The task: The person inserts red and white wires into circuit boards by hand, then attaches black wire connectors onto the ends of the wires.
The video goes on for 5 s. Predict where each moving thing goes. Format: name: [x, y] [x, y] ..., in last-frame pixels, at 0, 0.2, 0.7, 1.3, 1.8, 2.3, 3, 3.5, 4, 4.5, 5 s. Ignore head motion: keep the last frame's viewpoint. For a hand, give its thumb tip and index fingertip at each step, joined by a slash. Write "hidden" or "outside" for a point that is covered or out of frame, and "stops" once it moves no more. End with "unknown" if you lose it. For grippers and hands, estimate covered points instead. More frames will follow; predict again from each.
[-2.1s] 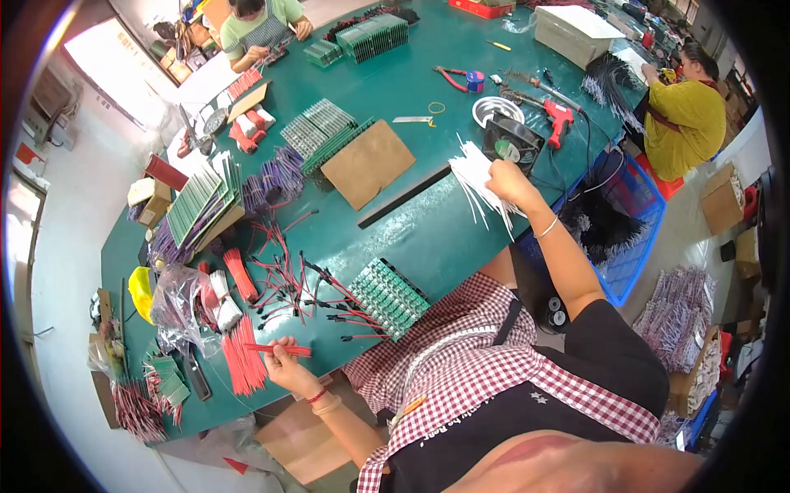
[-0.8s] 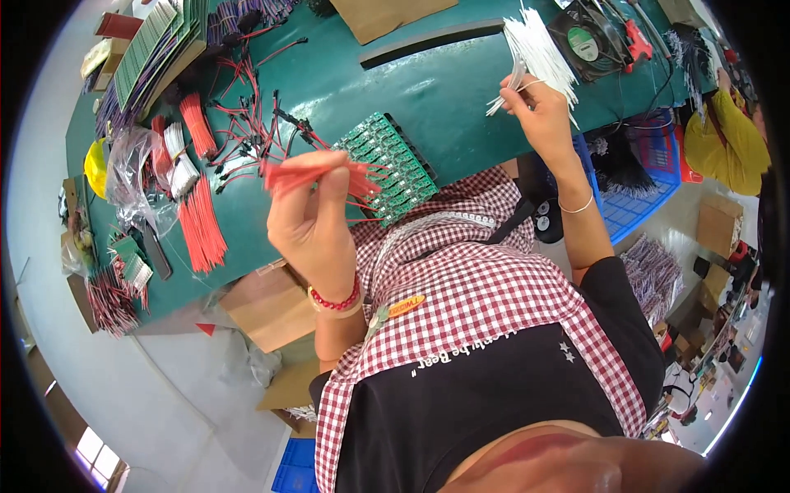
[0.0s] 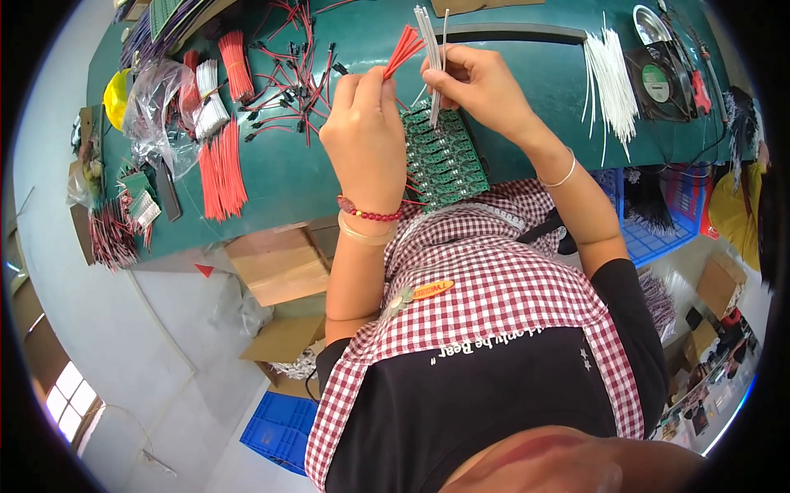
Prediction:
bunch of red wires: [395, 62] [395, 60] [397, 61] [399, 62] [399, 62] [393, 66] [397, 70] [399, 70] [392, 69] [399, 76] [405, 80]
bunch of white wires: [433, 64] [431, 64] [423, 70] [418, 73] [445, 65] [420, 41] [436, 70] [439, 73] [424, 85] [446, 70] [437, 83]
left hand: [387, 83]/[384, 76] [387, 78]/[382, 70] [389, 82]/[385, 72] [390, 82]/[386, 72] [396, 82]/[393, 74] [394, 87]/[390, 77] [394, 92]/[386, 82] [397, 91]/[389, 84] [395, 92]/[388, 79] [402, 97]/[392, 86] [401, 96]/[395, 88]
right hand: [426, 73]/[429, 79] [422, 72]/[429, 76] [417, 80]/[429, 82] [411, 81]/[418, 81] [437, 75]/[441, 79] [403, 28]/[421, 37] [427, 84]/[430, 79] [429, 84]/[431, 82] [417, 93]/[417, 84] [434, 81]/[448, 80] [428, 94]/[438, 86]

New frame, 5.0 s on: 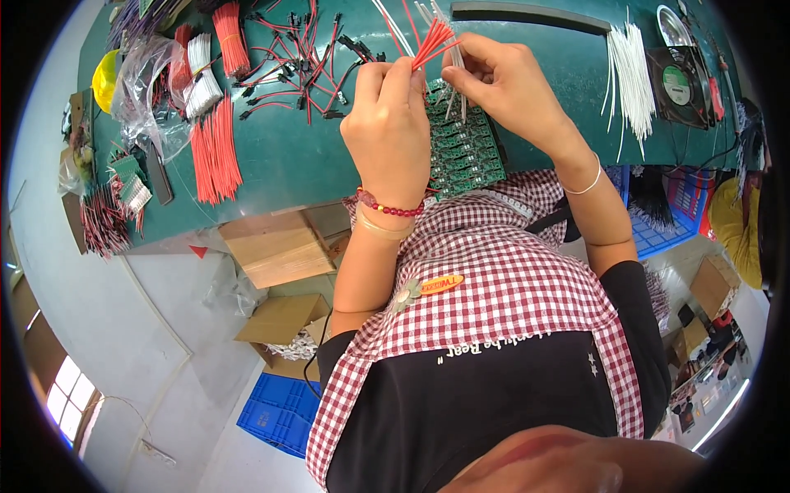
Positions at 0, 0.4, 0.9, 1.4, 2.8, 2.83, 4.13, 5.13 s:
bunch of red wires: [422, 55] [423, 55] [425, 57] [426, 61] [420, 69] [419, 69] [438, 74] [438, 70]
bunch of white wires: [456, 62] [454, 64] [448, 69] [447, 69] [478, 68] [477, 67] [469, 80] [478, 81]
left hand: [417, 73]/[410, 64] [418, 73]/[411, 64] [417, 73]/[411, 64] [416, 78]/[411, 69] [426, 84]/[419, 72] [429, 85]/[421, 73] [430, 94]/[425, 86] [429, 92]/[423, 85]
right hand: [446, 72]/[456, 65] [446, 75]/[452, 64] [439, 78]/[446, 67] [438, 80]/[450, 71] [466, 80]/[469, 81] [464, 79]/[468, 79] [459, 94]/[462, 80] [470, 92]/[479, 95]

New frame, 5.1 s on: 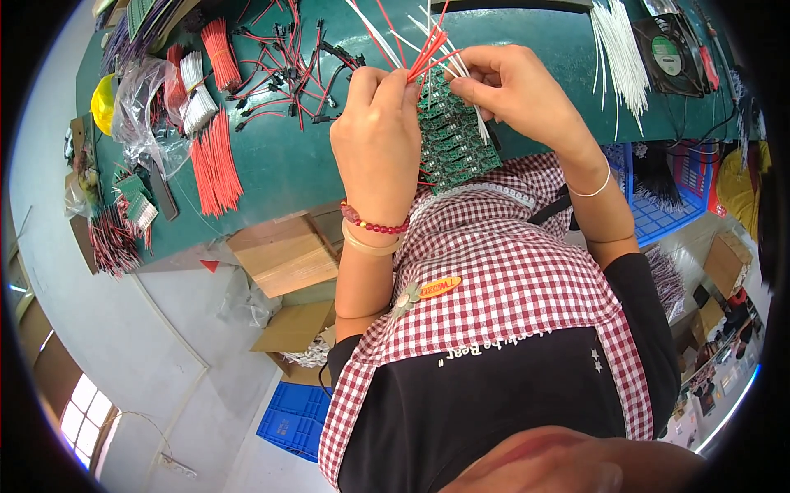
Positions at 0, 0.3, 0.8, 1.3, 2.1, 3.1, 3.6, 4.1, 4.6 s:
bunch of red wires: [418, 64] [419, 66] [418, 64] [417, 64] [416, 64] [355, 131] [401, 133] [419, 95] [421, 91]
bunch of white wires: [462, 71] [463, 72] [467, 70] [468, 70] [462, 69] [392, 22] [465, 65] [462, 83] [460, 82]
right hand: [454, 83]/[464, 85] [455, 82]/[466, 86] [459, 81]/[467, 85] [460, 80]/[465, 84] [453, 77]/[466, 86] outside/[389, 5] [455, 72]/[457, 69] [451, 92]/[450, 82] [449, 91]/[451, 82]

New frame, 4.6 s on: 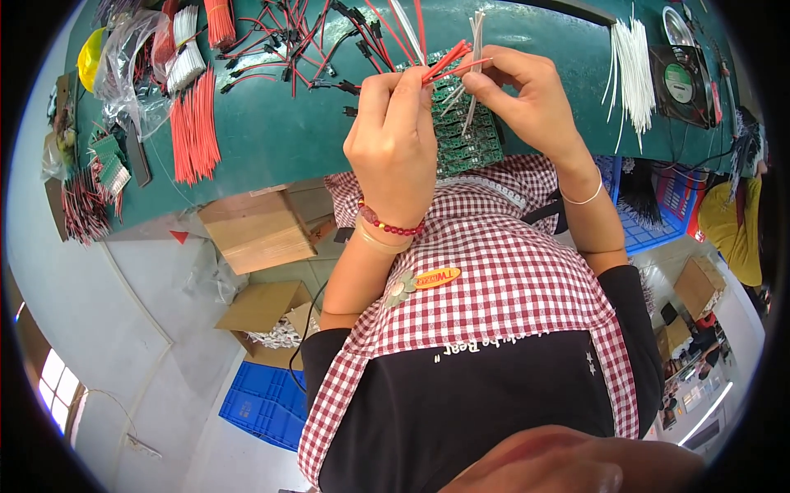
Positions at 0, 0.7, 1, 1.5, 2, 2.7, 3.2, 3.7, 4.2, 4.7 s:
bunch of red wires: [436, 71] [440, 74] [439, 84] [437, 82] [440, 80] [443, 82] [444, 82] [445, 82] [443, 77] [444, 106]
bunch of white wires: [476, 69] [473, 67] [469, 64] [468, 65] [467, 66] [478, 72] [476, 76] [471, 79] [476, 83] [503, 93]
right hand: [464, 77]/[466, 68] [463, 74]/[464, 63] [461, 73]/[460, 59] [461, 73]/[459, 58] [458, 73]/[458, 59] [470, 78]/[471, 63] [469, 82]/[473, 72] [465, 88]/[464, 75] [469, 89]/[465, 71] [482, 109]/[482, 103]

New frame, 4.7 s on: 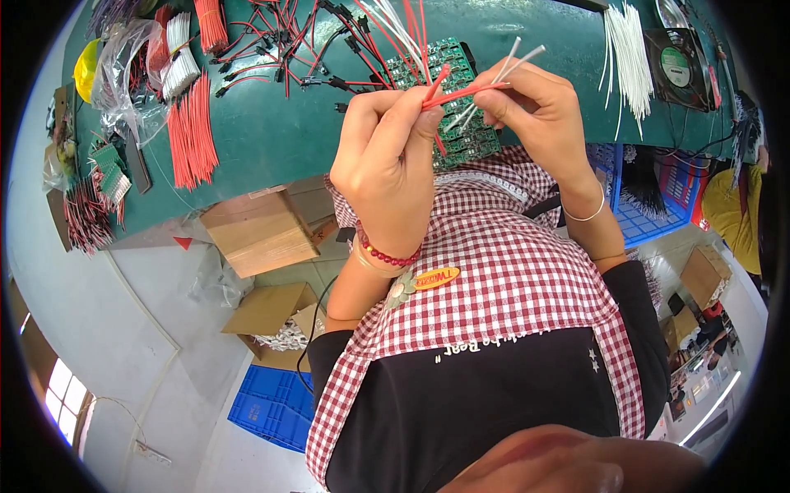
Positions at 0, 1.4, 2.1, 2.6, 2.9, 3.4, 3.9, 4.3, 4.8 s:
bunch of red wires: [436, 99] hidden [443, 105] [446, 108] [445, 111] [445, 108] [453, 109] [428, 99] [398, 136]
bunch of white wires: [496, 83] [497, 87] [486, 100] [484, 100] [476, 97] [433, 60] stops
right hand: [477, 101]/[476, 95] [481, 102]/[481, 88] [469, 110]/[475, 103] [465, 110]/[472, 101] [457, 119]/[464, 108] [468, 107]/[467, 94] [491, 91]/[489, 82] [590, 45]/[605, 48] [618, 50]/[623, 42]

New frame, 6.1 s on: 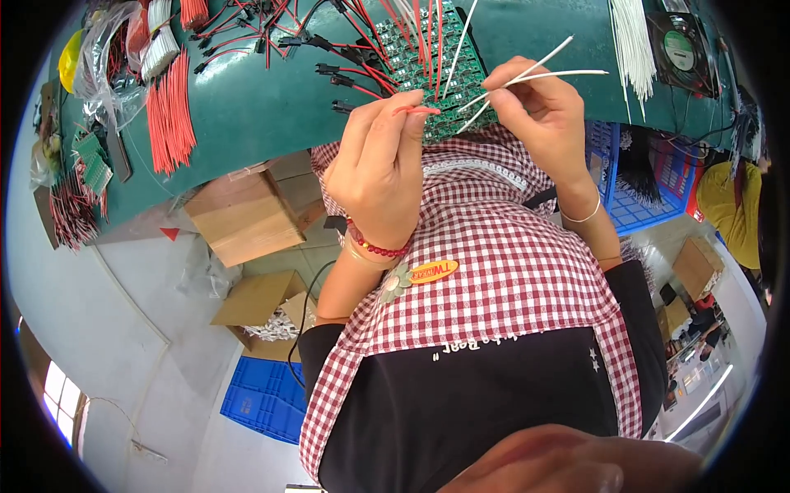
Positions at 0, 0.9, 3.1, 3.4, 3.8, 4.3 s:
bunch of red wires: [417, 111] hidden [416, 58] stops
pair of white wires: [518, 80] [492, 88] [489, 95] [470, 79] [448, 79] [448, 79]
right hand: [493, 95]/[486, 83] [478, 96]/[473, 89] [484, 101]/[477, 71] [475, 104]/[466, 75] [490, 107]/[484, 88] [485, 115]/[488, 79]

